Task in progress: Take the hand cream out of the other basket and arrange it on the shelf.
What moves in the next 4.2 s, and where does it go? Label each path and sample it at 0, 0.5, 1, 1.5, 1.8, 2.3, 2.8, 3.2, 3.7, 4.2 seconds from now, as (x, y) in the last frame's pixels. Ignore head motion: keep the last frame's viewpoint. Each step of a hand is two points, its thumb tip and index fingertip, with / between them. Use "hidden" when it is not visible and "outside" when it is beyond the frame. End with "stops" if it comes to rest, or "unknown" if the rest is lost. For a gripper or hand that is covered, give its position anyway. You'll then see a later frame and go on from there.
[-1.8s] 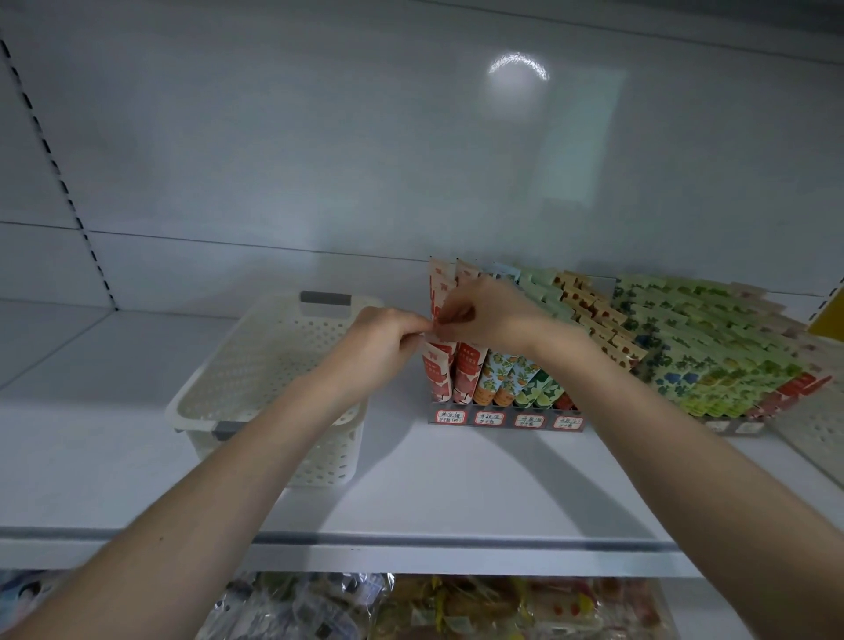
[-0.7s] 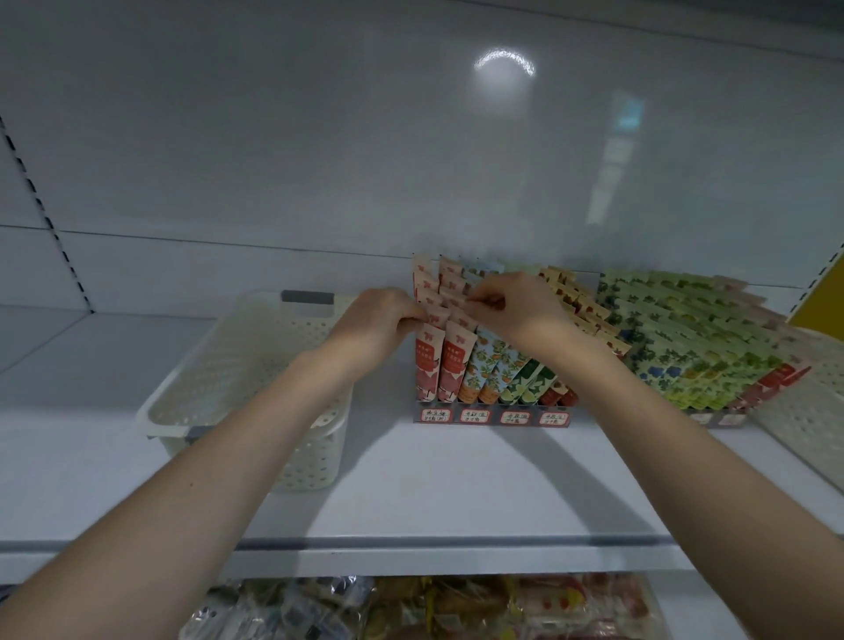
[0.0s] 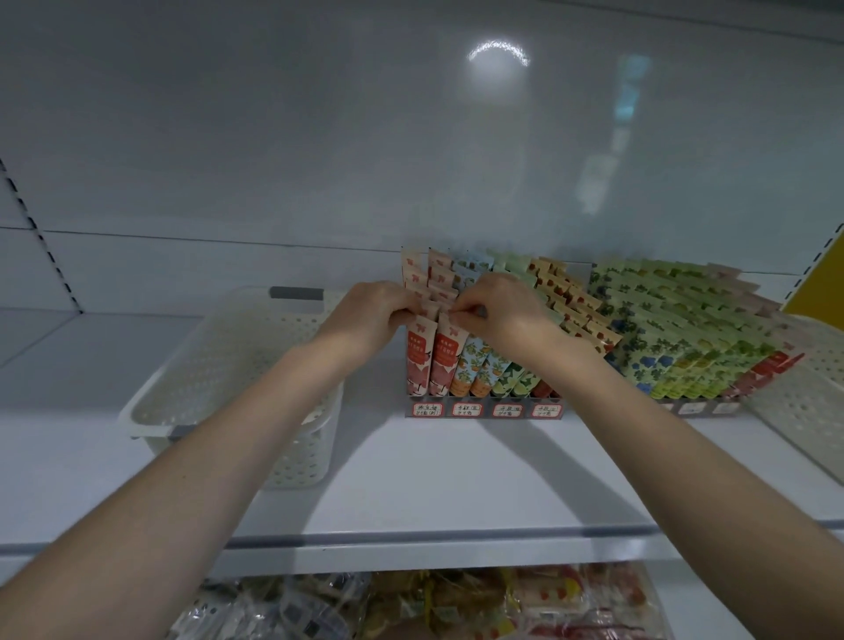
left hand: (409, 308)/(417, 306) (411, 301)/(415, 306) (416, 336)/(417, 340) (474, 442)/(464, 434) (484, 444)/(474, 443) (413, 354)/(410, 337) (446, 338)/(432, 286) (443, 342)/(429, 291) (445, 337)/(430, 292) (489, 268)/(485, 260)
right hand: (452, 306)/(453, 315) (450, 299)/(450, 303) (516, 310)/(509, 313) (610, 430)/(592, 428) (629, 423)/(609, 421) (502, 282)/(497, 293) (459, 279)/(456, 295) (469, 280)/(464, 298) (462, 264)/(463, 276) (563, 258)/(556, 263)

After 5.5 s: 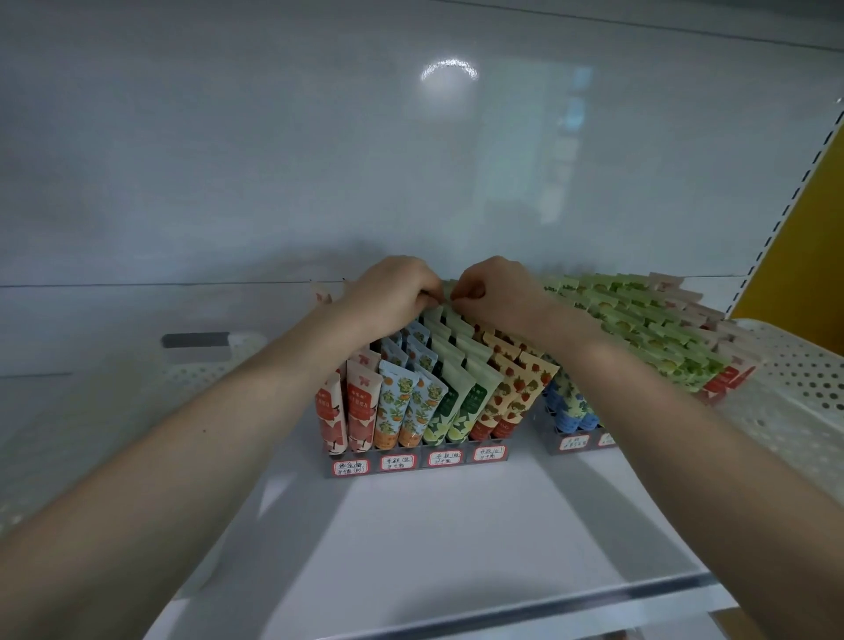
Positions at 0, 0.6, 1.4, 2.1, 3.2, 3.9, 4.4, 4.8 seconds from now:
left hand: (432, 291)/(443, 295) (442, 306)/(454, 306) (461, 336)/(468, 333) (476, 365)/(484, 362) (471, 335)/(480, 335) (508, 349)/(515, 349) (494, 343)/(503, 351) (494, 344)/(505, 346)
right hand: (455, 293)/(450, 297) (472, 312)/(471, 321) (483, 329)/(472, 331) (484, 362)/(476, 358) (511, 329)/(500, 330) (551, 357)/(539, 354) (538, 353)/(524, 353) (542, 358)/(525, 352)

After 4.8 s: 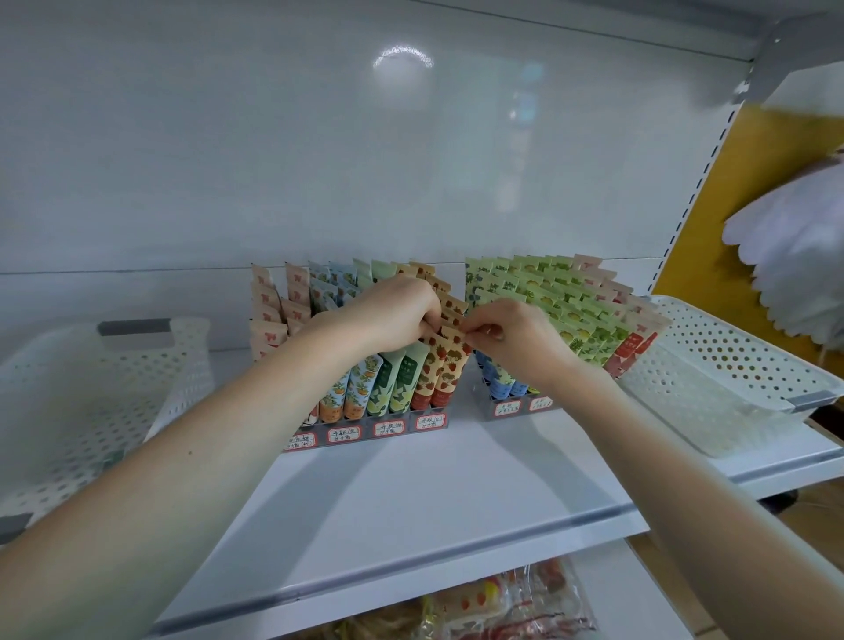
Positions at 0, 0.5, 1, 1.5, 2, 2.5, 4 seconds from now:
left hand: (429, 320)/(440, 322) (432, 297)/(439, 297) (430, 306)/(440, 308) (430, 293)/(440, 293) (418, 294)/(431, 293) (418, 291)/(427, 291) (414, 292)/(423, 291)
right hand: (471, 331)/(458, 326) (483, 311)/(471, 309) (465, 312)/(456, 313) (463, 305)/(455, 306) (458, 297)/(453, 295) (450, 292)/(441, 292) (449, 293)/(443, 293)

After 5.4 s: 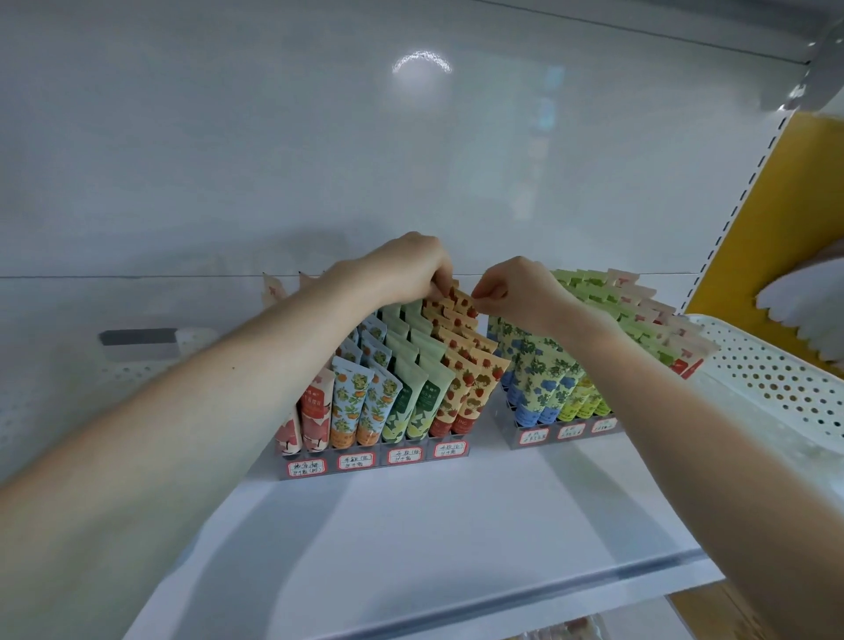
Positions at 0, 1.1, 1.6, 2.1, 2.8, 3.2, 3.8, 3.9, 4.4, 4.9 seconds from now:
left hand: (441, 293)/(450, 291) (421, 243)/(428, 242) (425, 269)/(430, 273) (418, 262)/(431, 269) (513, 353)/(505, 355) (547, 497)/(528, 503) (545, 347)/(541, 345) (548, 341)/(543, 338) (519, 343)/(533, 343) (516, 341)/(531, 348)
right hand: (474, 300)/(472, 300) (479, 264)/(473, 264) (450, 277)/(449, 278) (451, 275)/(450, 275) (580, 329)/(570, 319) (712, 469)/(690, 461) (613, 353)/(602, 348) (599, 346)/(590, 347) (582, 341)/(576, 345) (582, 340)/(573, 346)

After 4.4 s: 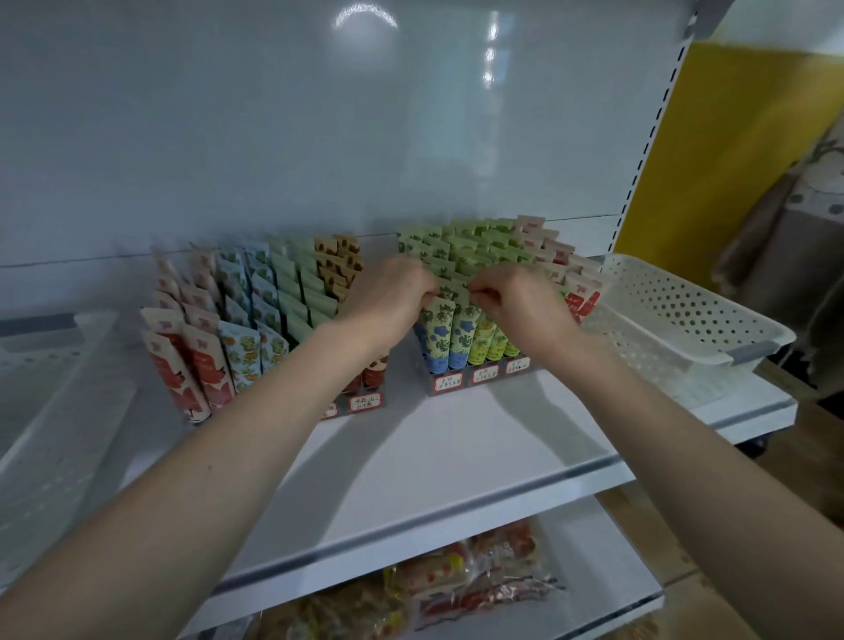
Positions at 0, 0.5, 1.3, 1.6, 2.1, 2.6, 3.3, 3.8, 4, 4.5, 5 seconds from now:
left hand: (418, 294)/(426, 292) (414, 292)/(425, 297) (425, 270)/(421, 291) (425, 263)/(422, 276) (428, 266)/(432, 270) (407, 236)/(416, 240) (420, 247)/(429, 249) (415, 241)/(422, 241) (403, 222)/(411, 221) (417, 236)/(421, 239) (395, 204)/(400, 196)
right hand: (475, 286)/(473, 291) (474, 284)/(470, 292) (479, 263)/(474, 271) (473, 267)/(464, 276) (473, 267)/(459, 275) (470, 248)/(460, 249) (455, 252)/(442, 256) (458, 246)/(447, 251) (462, 224)/(454, 225) (443, 234)/(433, 234) (454, 208)/(447, 206)

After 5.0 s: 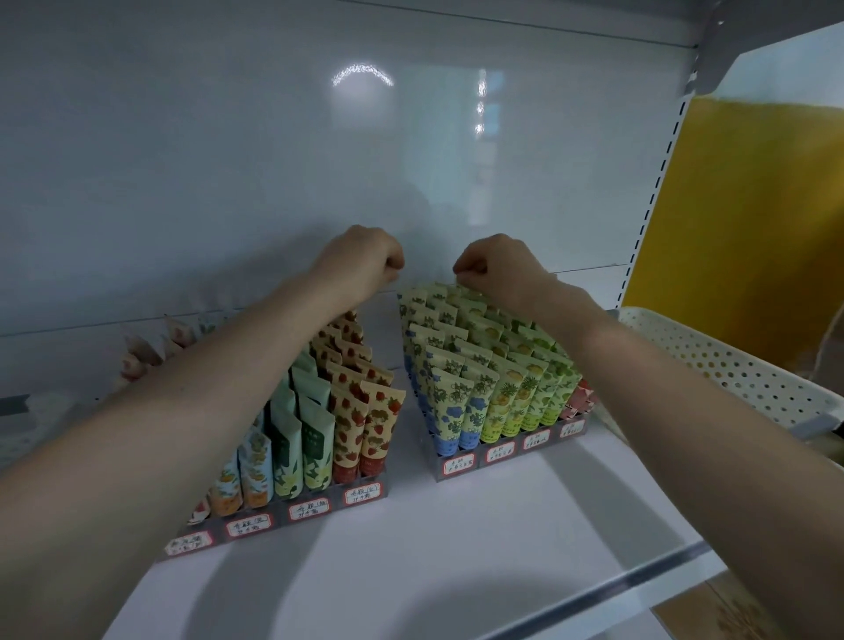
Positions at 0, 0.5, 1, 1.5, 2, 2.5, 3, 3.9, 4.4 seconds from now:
left hand: (397, 264)/(402, 255) (406, 284)/(412, 283) (445, 269)/(452, 271) (440, 277)/(449, 283) (468, 293)/(475, 290) (465, 290)/(473, 291) (487, 313)/(490, 306) (492, 309)/(497, 305) (490, 331)/(497, 333)
right hand: (461, 268)/(453, 264) (442, 283)/(430, 284) (482, 265)/(474, 265) (477, 277)/(466, 276) (487, 300)/(482, 301) (487, 300)/(480, 302) (497, 305)/(497, 309) (520, 298)/(517, 304) (512, 326)/(507, 329)

